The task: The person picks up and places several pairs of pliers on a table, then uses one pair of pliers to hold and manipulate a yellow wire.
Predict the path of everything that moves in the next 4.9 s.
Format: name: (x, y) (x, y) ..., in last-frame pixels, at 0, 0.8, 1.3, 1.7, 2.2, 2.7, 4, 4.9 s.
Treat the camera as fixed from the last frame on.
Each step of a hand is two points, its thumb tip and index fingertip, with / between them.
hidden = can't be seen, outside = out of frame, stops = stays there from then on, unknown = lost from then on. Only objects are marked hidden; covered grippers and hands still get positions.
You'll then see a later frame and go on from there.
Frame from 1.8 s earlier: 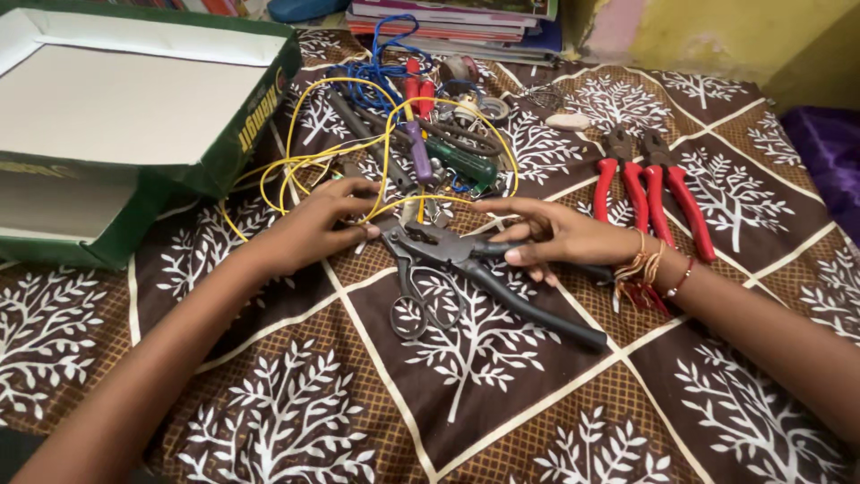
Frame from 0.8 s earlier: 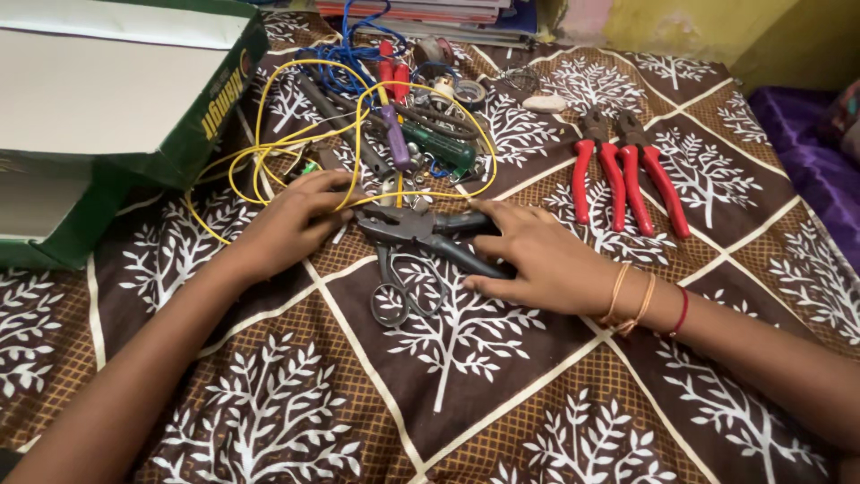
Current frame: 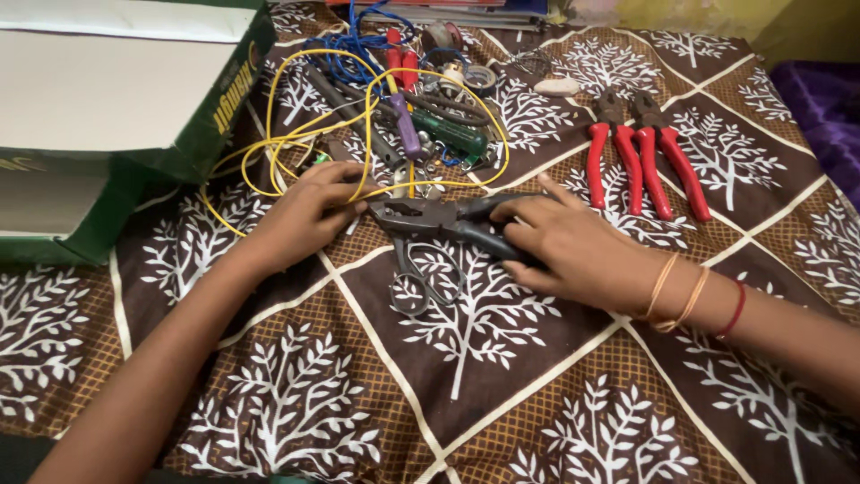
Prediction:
black-handled pliers: (460, 221) (456, 207) (428, 208) (496, 170) (492, 183) (451, 207) (477, 199) (491, 197)
dark metal scissors: (402, 247) (400, 243) (399, 242) (399, 239) (400, 246) (399, 241) (423, 241) (425, 208)
yellow wire: (347, 132) (344, 134) (340, 134) (338, 134) (339, 137) (336, 135) (345, 140) (332, 158)
left hand: (362, 211)/(373, 191) (360, 213)/(372, 193) (362, 212)/(375, 188) (363, 216)/(376, 189) (361, 218)/(376, 188) (365, 216)/(375, 188) (387, 230)/(393, 197) (386, 228)/(375, 195)
right hand: (512, 271)/(511, 243) (512, 239)/(501, 196) (441, 233)/(422, 194) (411, 232)/(398, 196) (393, 235)/(397, 195) (461, 262)/(441, 176) (520, 216)/(482, 168) (527, 218)/(510, 171)

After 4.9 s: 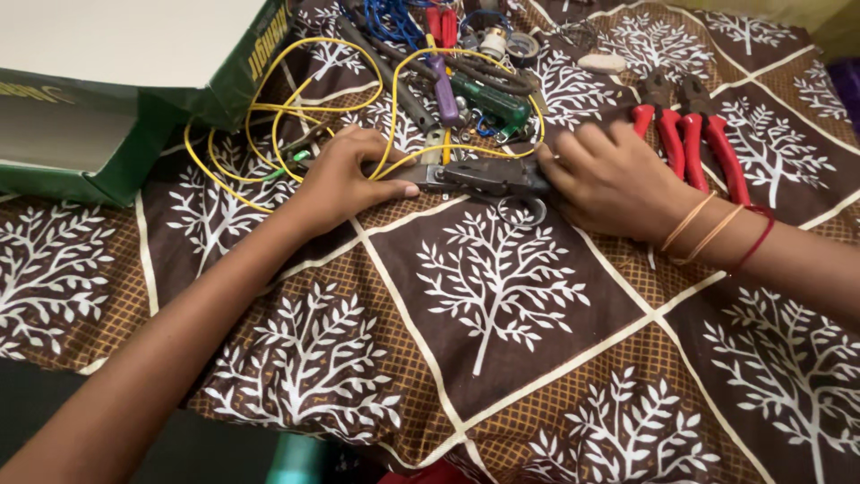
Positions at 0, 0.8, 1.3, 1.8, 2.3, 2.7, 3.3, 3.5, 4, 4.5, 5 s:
black-handled pliers: (524, 173) (522, 164) (520, 163) (495, 152) (496, 149) (490, 149) (493, 149) (492, 152) (497, 156) (508, 169) (509, 179)
dark metal scissors: (454, 179) (450, 186) (449, 181) (434, 186) (437, 186) (438, 187) (446, 189) (445, 188) (439, 185) (423, 182) (420, 184)
right hand: (560, 198)/(548, 147) (564, 178)/(534, 110) (560, 187)/(532, 102) (544, 156)/(500, 90) (531, 136)/(506, 102) (527, 141)/(497, 105) (531, 145)/(513, 110) (533, 146)/(512, 109) (538, 146)/(524, 119) (552, 170)/(540, 136) (552, 182)/(549, 141)

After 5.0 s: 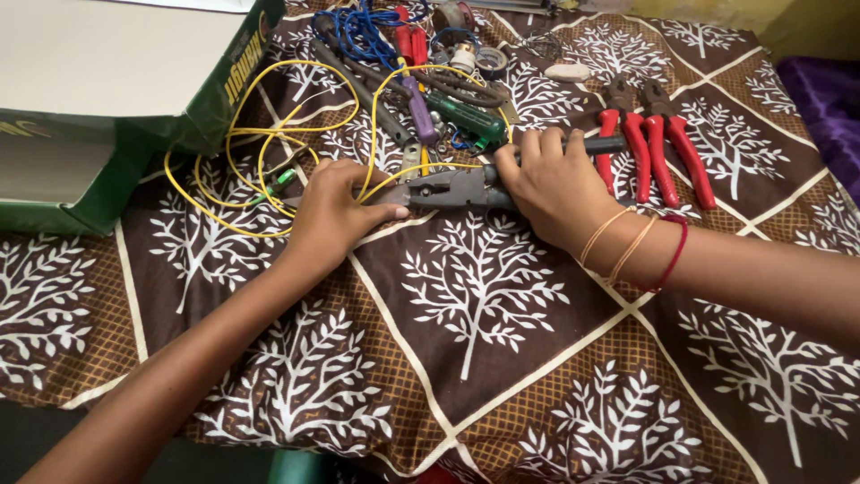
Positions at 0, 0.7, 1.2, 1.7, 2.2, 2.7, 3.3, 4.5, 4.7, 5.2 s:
black-handled pliers: (486, 186) (498, 197) (509, 178) (505, 156) (505, 153) (500, 155) (482, 154) (427, 159) (463, 149) (484, 152)
dark metal scissors: (400, 195) (414, 204) (422, 198) (415, 206) (423, 193) (420, 186) (410, 163) (369, 133) (388, 131) (402, 136)
yellow wire: (341, 134) (332, 148) (342, 140) (332, 152) (334, 161) (335, 163) (331, 161) (315, 162) (315, 162) (325, 167)
left hand: (404, 214)/(384, 182) (416, 225)/(392, 204) (425, 220)/(412, 174) (410, 231)/(393, 240) (421, 215)/(420, 227) (416, 209)/(416, 224) (405, 191)/(407, 208) (376, 174)/(376, 194) (388, 178)/(389, 195) (398, 184)/(400, 201)
right hand: (528, 186)/(522, 147) (537, 207)/(530, 167) (545, 185)/(535, 142) (538, 130)/(521, 98) (535, 130)/(530, 101) (530, 136)/(525, 108) (511, 159)/(510, 118) (431, 202)/(462, 161) (475, 192)/(484, 120) (516, 167)/(495, 117)

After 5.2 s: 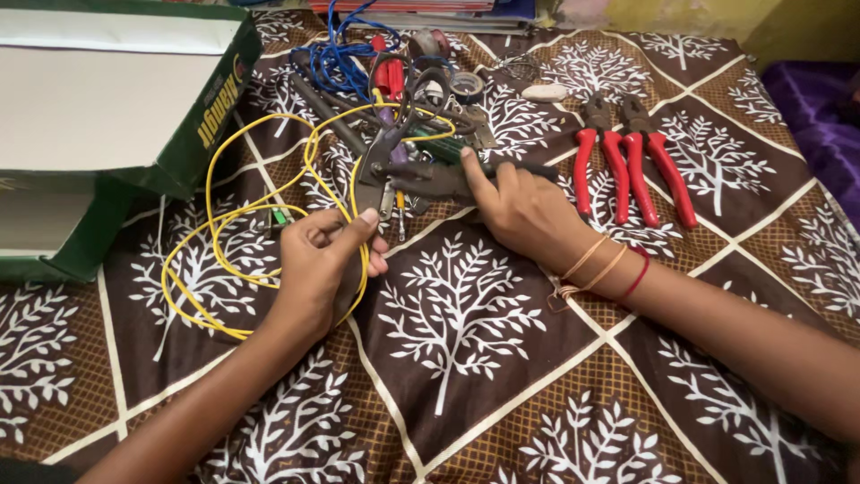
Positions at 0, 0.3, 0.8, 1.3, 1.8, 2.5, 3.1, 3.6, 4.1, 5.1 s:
black-handled pliers: (458, 181) (471, 187) (486, 169) (479, 178) (480, 186) (499, 203) (498, 197) (485, 183) (444, 199) (481, 206)
dark metal scissors: (372, 172) (400, 216) (406, 218) (412, 229) (411, 233) (422, 247) (426, 250) (424, 245) (433, 254) (433, 264)
yellow wire: (296, 207) (302, 214) (306, 213) (306, 219) (304, 217) (309, 219) (309, 222) (311, 219) (305, 221) (303, 222)
left hand: (370, 219)/(374, 235) (398, 238)/(392, 258) (398, 241)/(392, 262) (405, 251)/(398, 269) (406, 252)/(403, 270) (419, 268)/(406, 281) (419, 273)/(372, 277) (419, 270)/(396, 285) (424, 281)/(403, 296) (421, 291)/(401, 303)
right hand: (492, 194)/(467, 147) (501, 188)/(472, 139) (521, 166)/(481, 122) (505, 172)/(468, 141) (499, 182)/(484, 150) (519, 185)/(507, 162) (506, 163)/(494, 152) (502, 149)/(488, 141) (417, 155)/(406, 152) (492, 173)/(457, 161)

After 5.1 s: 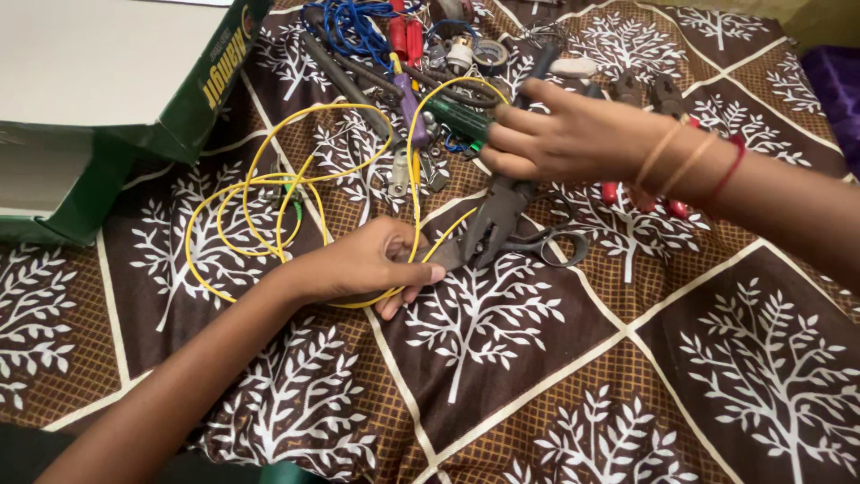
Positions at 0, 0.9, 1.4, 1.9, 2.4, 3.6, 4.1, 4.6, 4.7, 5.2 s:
black-handled pliers: (509, 192) (515, 193) (443, 212) (500, 186) (499, 190) (459, 225) (463, 121) (517, 111) stops
dark metal scissors: (456, 251) (449, 249) (468, 249) (457, 253) (457, 253) (477, 256) (473, 255) (471, 247) (456, 238) (468, 224)
left hand: (441, 279)/(420, 290) (439, 276)/(420, 285) (441, 273)/(414, 288) (442, 276)/(423, 285) (442, 278)/(418, 289) (441, 287)/(411, 298) (439, 282)/(415, 292) (435, 274)/(420, 286) (439, 263)/(426, 275) (454, 261)/(438, 252)
right hand: (524, 157)/(487, 141) (525, 159)/(508, 149) (378, 168)/(387, 193) (526, 123)/(452, 137) (504, 139)/(488, 136) (385, 150)/(374, 201) (477, 69)/(431, 42) (498, 161)/(486, 139) (486, 249)/(483, 223) (487, 242)/(487, 221)

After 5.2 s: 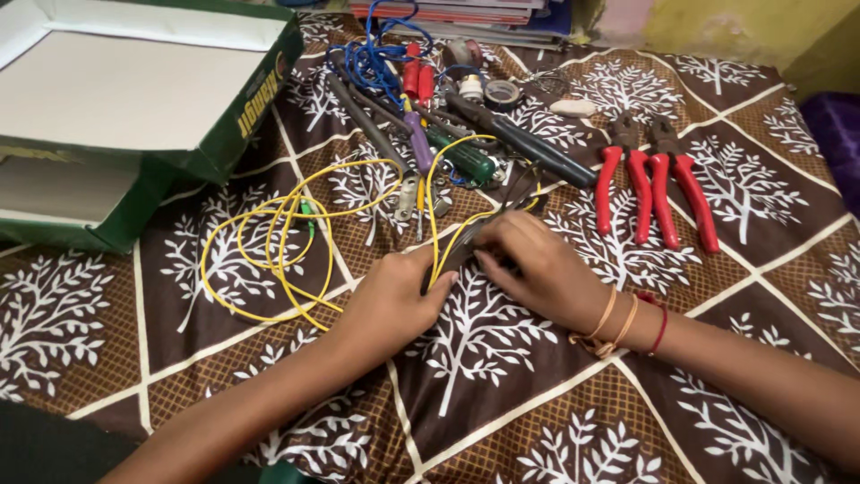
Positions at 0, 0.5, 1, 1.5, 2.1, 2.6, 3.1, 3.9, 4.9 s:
dark metal scissors: (465, 242) (467, 238) (464, 245) (480, 243) (479, 241) (479, 235) (486, 230) (488, 232) (484, 239)
left hand: (452, 276)/(438, 268) (452, 278)/(438, 269) (446, 279)/(438, 285) (426, 245)/(447, 280) (426, 241)/(452, 270) (445, 281)/(441, 253) (448, 275)/(445, 252) stops
right hand: (482, 258)/(481, 239) (501, 260)/(487, 227) (508, 218)/(503, 194) (538, 233)/(504, 200) (560, 204)/(505, 163) (532, 221)/(502, 187) (488, 248)/(498, 251) (497, 250)/(505, 242) (494, 263)/(497, 208)

